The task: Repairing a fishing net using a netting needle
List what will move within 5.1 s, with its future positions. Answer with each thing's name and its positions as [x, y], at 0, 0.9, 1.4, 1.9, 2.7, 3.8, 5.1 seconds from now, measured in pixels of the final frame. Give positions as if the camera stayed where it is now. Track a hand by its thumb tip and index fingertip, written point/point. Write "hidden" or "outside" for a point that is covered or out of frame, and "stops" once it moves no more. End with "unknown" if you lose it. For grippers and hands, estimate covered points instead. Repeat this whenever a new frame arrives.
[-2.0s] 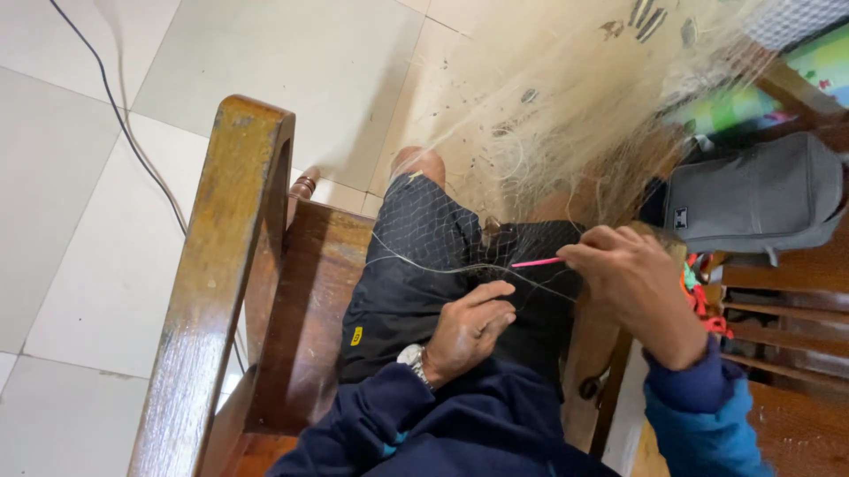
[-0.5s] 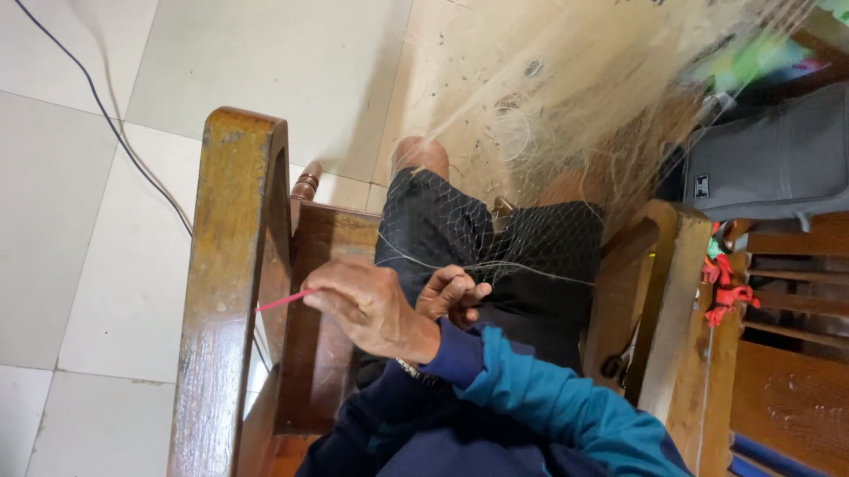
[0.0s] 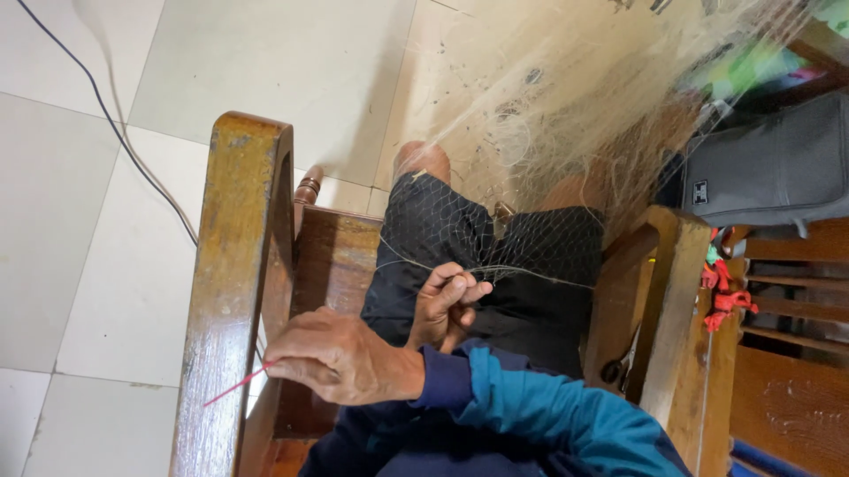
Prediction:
pink netting needle: [255, 374] [224, 383] [215, 415] [361, 372] [209, 436] [531, 227] [497, 271]
translucent fishing net: [550, 139] [558, 142] [561, 137] [565, 141] [560, 141] [555, 136] [568, 138]
left hand: [463, 281]/[460, 272] [482, 287]/[485, 283] [481, 286]/[483, 289] [487, 285]/[487, 290] [482, 291]/[483, 282] [482, 285]/[483, 284] [495, 277]/[495, 275]
right hand: [270, 371]/[264, 362] [247, 374]/[238, 364] [253, 381]/[238, 391] outside/[273, 476] [246, 399]/[226, 410] [548, 234]/[544, 228] [516, 275]/[507, 266]

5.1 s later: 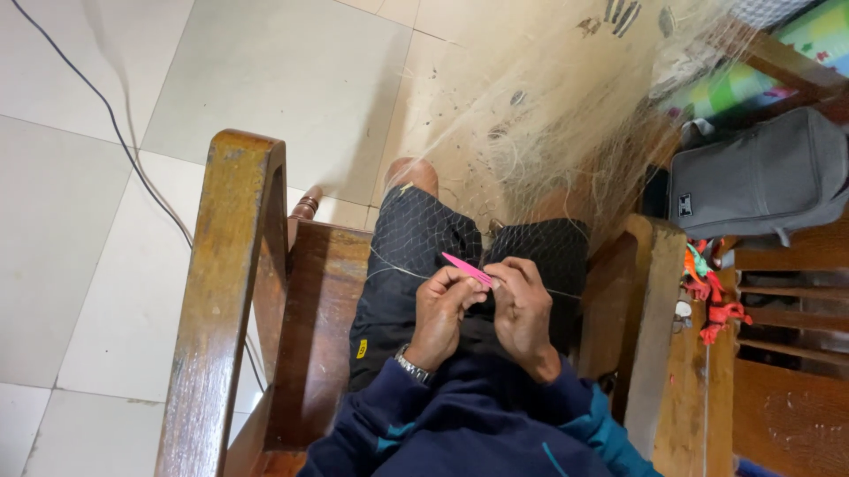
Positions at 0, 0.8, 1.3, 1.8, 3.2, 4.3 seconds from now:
pink netting needle: [478, 274] [464, 237] hidden hidden [504, 276] hidden
left hand: [478, 281]/[477, 280] [478, 291]/[481, 289] [483, 296]/[481, 302] [481, 314]/[475, 309] [463, 278]/[470, 287] [470, 284]/[477, 298]
right hand: [496, 277]/[487, 269] [455, 232]/[450, 234] [347, 472]/outside [302, 463]/[279, 475] [516, 266]/[510, 272] outside

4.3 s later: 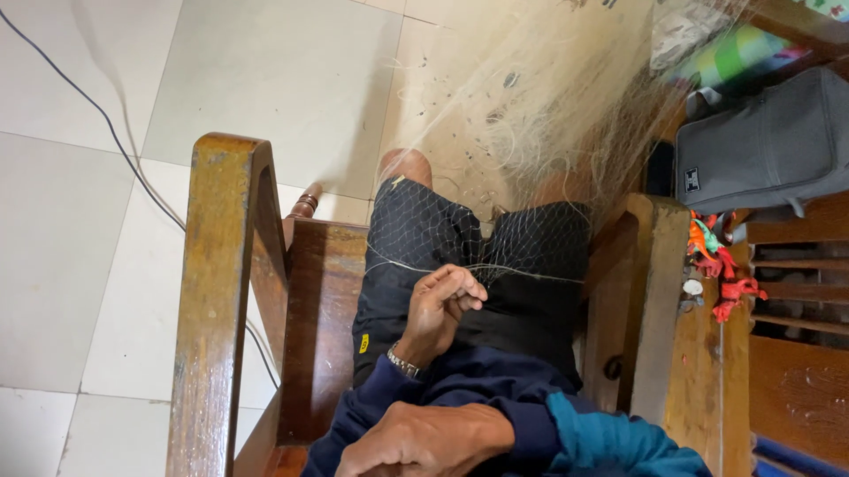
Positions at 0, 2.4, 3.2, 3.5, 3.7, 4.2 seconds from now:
left hand: [462, 274]/[470, 287] [470, 284]/[466, 284] [437, 292]/[451, 286] [438, 291]/[450, 284] [439, 290]/[449, 282] [439, 291]/[447, 291]
right hand: outside outside [489, 290]/[481, 290] [492, 287]/[486, 286] [490, 287]/[485, 287] [484, 289]/[478, 288]

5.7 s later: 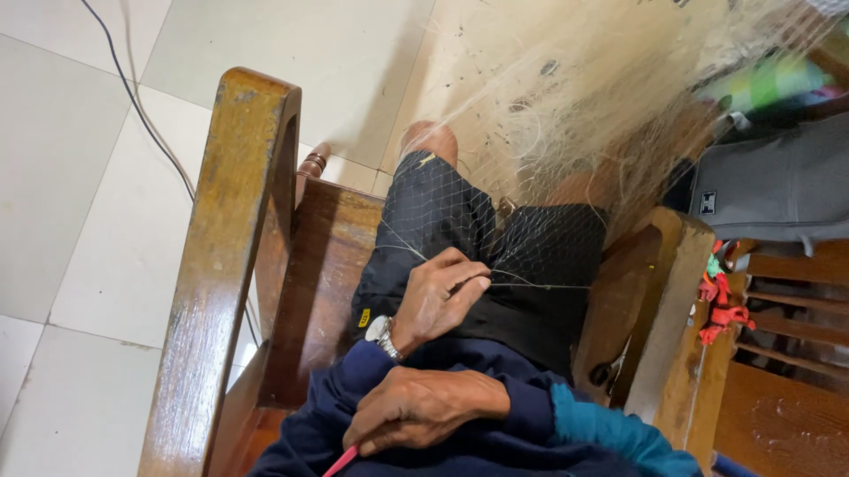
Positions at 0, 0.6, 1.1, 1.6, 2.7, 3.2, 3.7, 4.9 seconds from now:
pink netting needle: [345, 458] [353, 467] [349, 472] [348, 475] [349, 476] [369, 472] [392, 468] [530, 212]
left hand: [487, 278]/[490, 271] [483, 275]/[483, 283] [480, 281]/[481, 289] [475, 276]/[476, 284] [478, 276]/[480, 283] [466, 267]/[464, 276] [472, 265]/[470, 276] [481, 265]/[481, 270]
right hand: [363, 456]/[345, 451] [366, 467]/[346, 465] [363, 472]/[343, 472] [362, 475]/[342, 475] outside outside [401, 470]/[383, 474] [528, 227]/[507, 225]

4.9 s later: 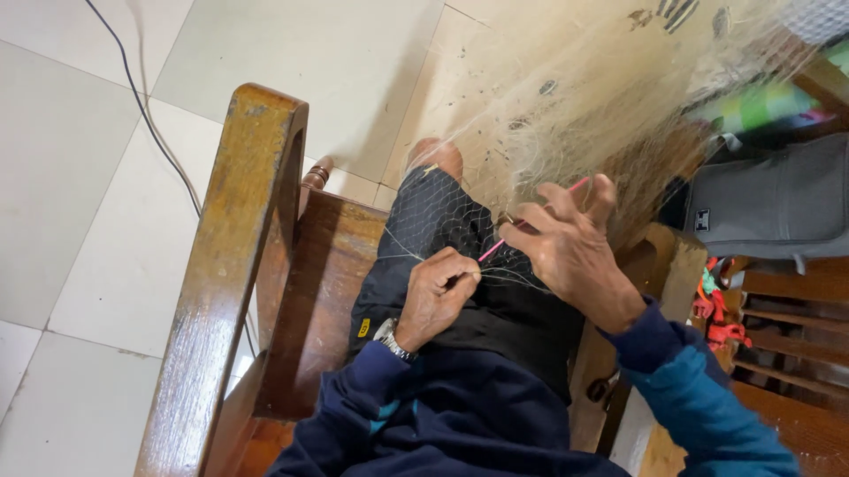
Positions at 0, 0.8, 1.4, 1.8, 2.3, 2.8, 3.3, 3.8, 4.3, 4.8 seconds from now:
pink netting needle: [528, 223] [506, 217] [482, 242] [481, 266] [483, 266] [483, 268] [481, 264] [462, 292] [448, 299] [415, 444]
left hand: [479, 274]/[480, 279] [472, 275]/[472, 280] [469, 271]/[467, 276] [471, 267]/[470, 270] [476, 271]/[472, 275] [474, 274]/[470, 278] [474, 278]/[472, 278] [467, 268]/[467, 269] [463, 272]/[463, 273] [472, 282]/[467, 290]
right hand: [526, 237]/[506, 235] [511, 231]/[488, 235] [495, 238]/[477, 249] [489, 266]/[476, 255] [495, 259]/[490, 261] [501, 260]/[500, 266] [493, 251]/[492, 258] [477, 275]/[479, 268] [455, 286]/[459, 289] [431, 435]/[438, 441]

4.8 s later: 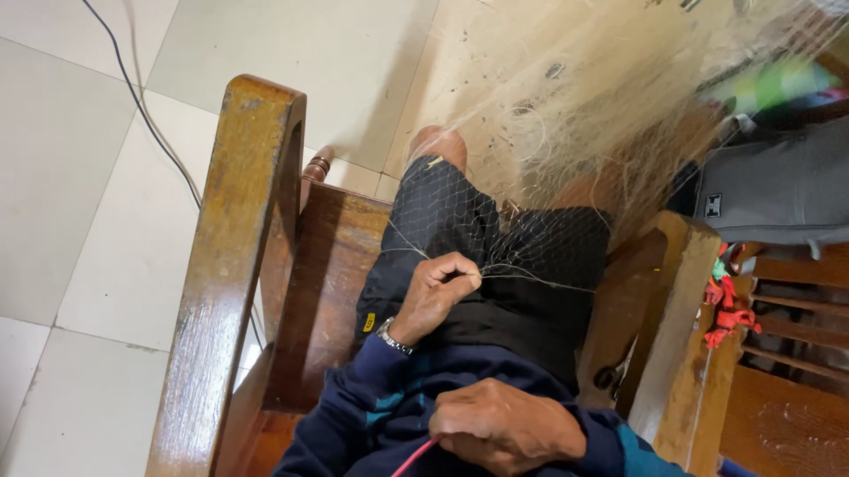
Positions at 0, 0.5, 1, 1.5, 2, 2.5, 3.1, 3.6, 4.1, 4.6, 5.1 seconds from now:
pink netting needle: [424, 448] [414, 468] [412, 465] [509, 357] [516, 292] [515, 292] [513, 295] [493, 288] [482, 304] outside [793, 346]
translucent fishing net: [564, 138] [566, 139] [564, 138] [564, 138] [568, 142] [572, 142] [576, 143] [576, 142] [576, 141] [579, 142] [584, 142]
left hand: [479, 278]/[474, 287] [480, 291]/[478, 298] [480, 305]/[474, 311] [479, 295]/[480, 301] [473, 280]/[477, 293] [472, 275]/[478, 289] [473, 276]/[478, 290] [470, 272]/[474, 285] [478, 277]/[479, 287] [475, 276]/[479, 289] [484, 280]/[486, 289]
right hand: [441, 439]/[448, 444] [416, 472]/[419, 473] [417, 468]/[415, 470] [502, 358]/[499, 362] [525, 298]/[521, 296] [520, 298]/[517, 296] [519, 301]/[516, 298] [502, 291]/[500, 285] [481, 303]/[477, 298] outside/[569, 468] [800, 361]/[809, 349]

